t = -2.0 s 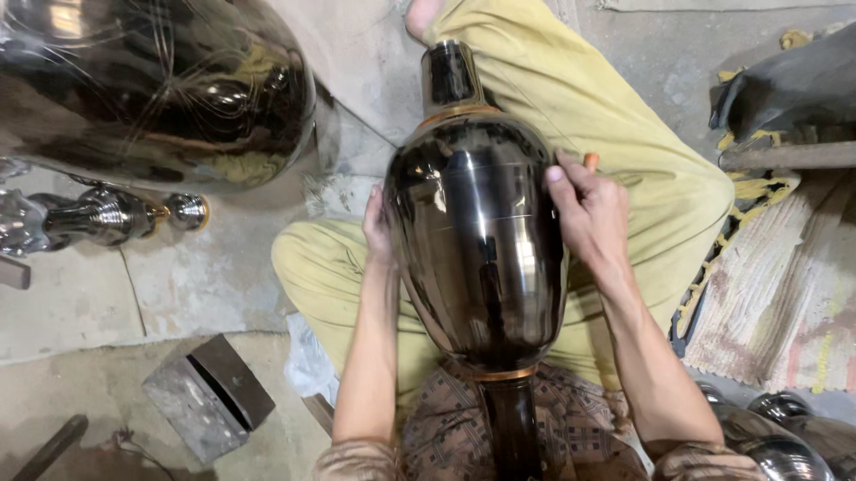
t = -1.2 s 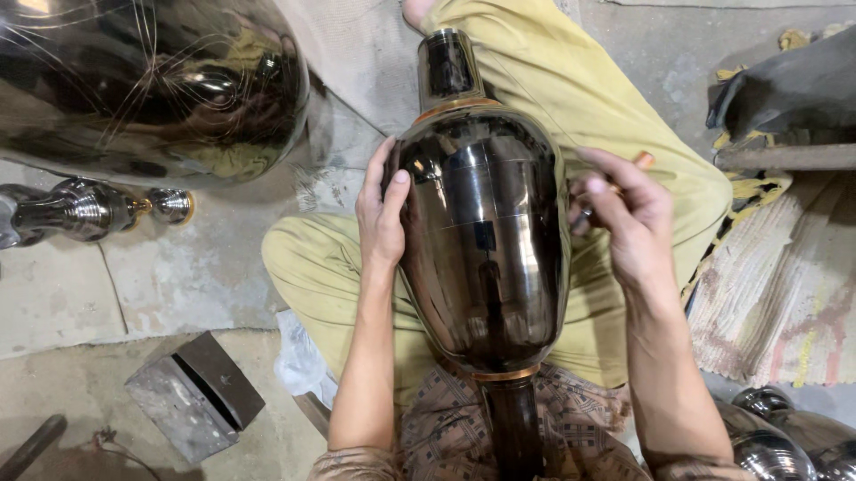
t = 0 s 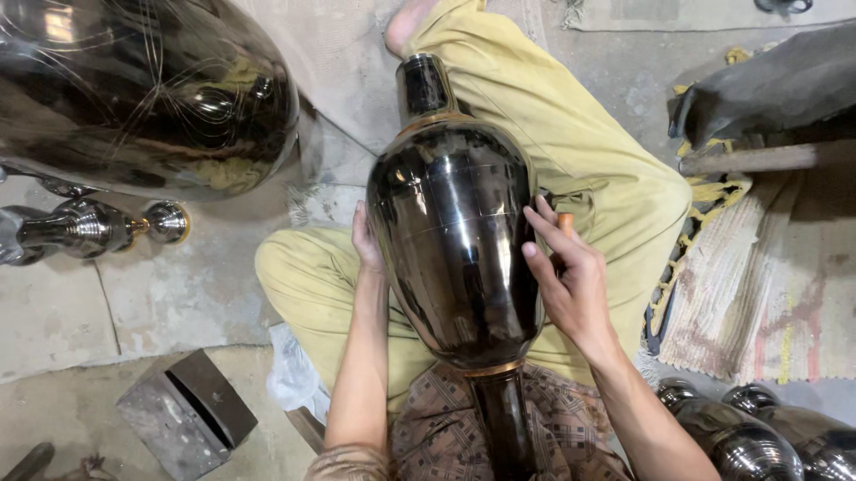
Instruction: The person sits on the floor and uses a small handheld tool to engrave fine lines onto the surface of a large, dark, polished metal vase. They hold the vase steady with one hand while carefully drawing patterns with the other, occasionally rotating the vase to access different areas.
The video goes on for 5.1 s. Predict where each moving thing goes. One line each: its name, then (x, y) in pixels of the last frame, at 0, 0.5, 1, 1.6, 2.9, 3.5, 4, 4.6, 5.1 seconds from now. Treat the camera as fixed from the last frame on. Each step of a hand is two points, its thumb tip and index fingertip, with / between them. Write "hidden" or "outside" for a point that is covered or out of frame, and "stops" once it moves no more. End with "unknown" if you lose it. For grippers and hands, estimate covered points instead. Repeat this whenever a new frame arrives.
dark polished vase with faint grid lines: (457, 243) (462, 244) (472, 235) (472, 247) (490, 234) stops
dark vase with engraved circular patterns: (140, 91) (140, 91) (140, 91) (140, 91) (199, 117) (294, 281) (347, 291) (351, 325) (353, 332)
orange-handled scribing tool: (563, 227) (732, 278) (686, 290) (700, 316) (667, 304) stops
black metal dividers: hidden hidden hidden hidden (599, 262) (422, 199) (386, 233) (429, 279) (438, 284)
left hand: (359, 203)/(393, 187) (420, 330)/(392, 292) (508, 392)/(484, 333) (486, 405)/(459, 328) outside (356, 447)/(305, 468) outside (273, 390)/(237, 351) (239, 360)/(236, 289)
right hand: (531, 250)/(534, 213) (703, 276)/(709, 260) (655, 307)/(660, 293) (665, 328)/(708, 315) (564, 289)/(572, 259) (413, 215)/(404, 212) (385, 256)/(372, 226) (424, 299)/(413, 285) (424, 295)/(419, 286)

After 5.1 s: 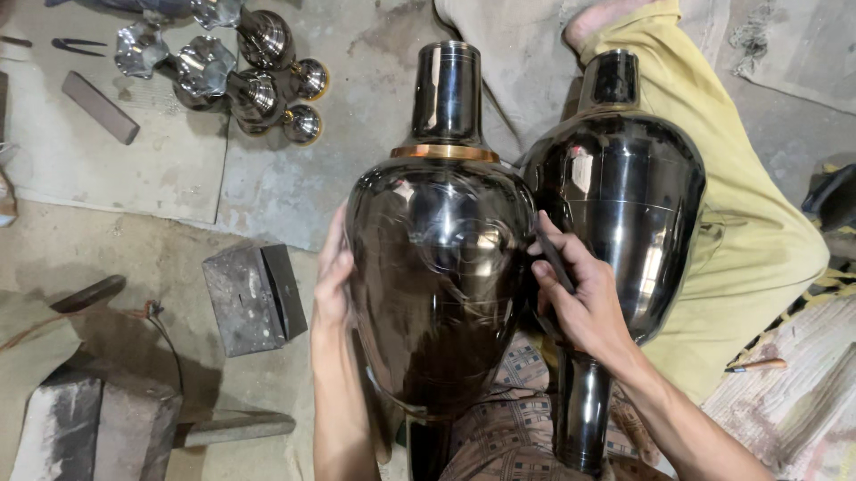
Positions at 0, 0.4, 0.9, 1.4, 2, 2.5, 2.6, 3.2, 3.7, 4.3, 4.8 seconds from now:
black metal dividers: (552, 257) (561, 247) (591, 270) (520, 365) (510, 384) (522, 391) (526, 392) (552, 388) (591, 339) (573, 324) (568, 324)
left hand: (350, 256)/(353, 196) (383, 263)/(345, 201) (403, 265)/(364, 230) (472, 395)/(503, 329) (459, 383)/(492, 359) (462, 387)/(489, 373) (470, 384)/(492, 376) (495, 357)/(496, 376) (495, 317)/(464, 247) (512, 305)/(465, 228) (512, 305)/(461, 232)
right hand: (535, 262)/(530, 253) (548, 261)/(534, 245) (580, 291)/(569, 269) (523, 377)/(526, 379) (509, 391)/(510, 383) (518, 408)/(516, 389) (518, 408)/(518, 396) (532, 404)/(529, 385) (584, 366)/(605, 323) (566, 350)/(575, 302) (562, 351)/(571, 303)

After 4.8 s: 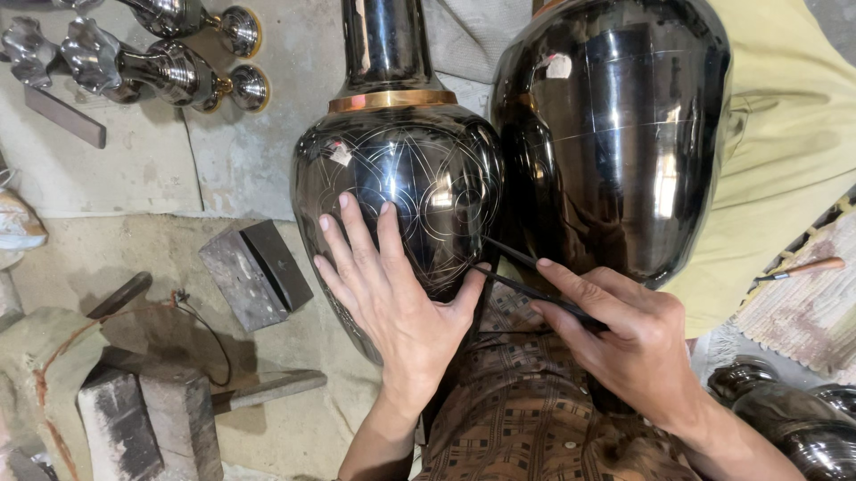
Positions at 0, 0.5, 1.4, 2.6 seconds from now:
black metal dividers: (546, 283) (541, 283) (536, 285) (526, 281)
left hand: (479, 267)/(383, 207) (476, 269)/(382, 206) (476, 273)/(388, 207) (479, 267)/(467, 219)
right hand: (542, 314)/(545, 260) (541, 312)/(540, 259) (539, 313)/(539, 263) (535, 314)/(527, 266)

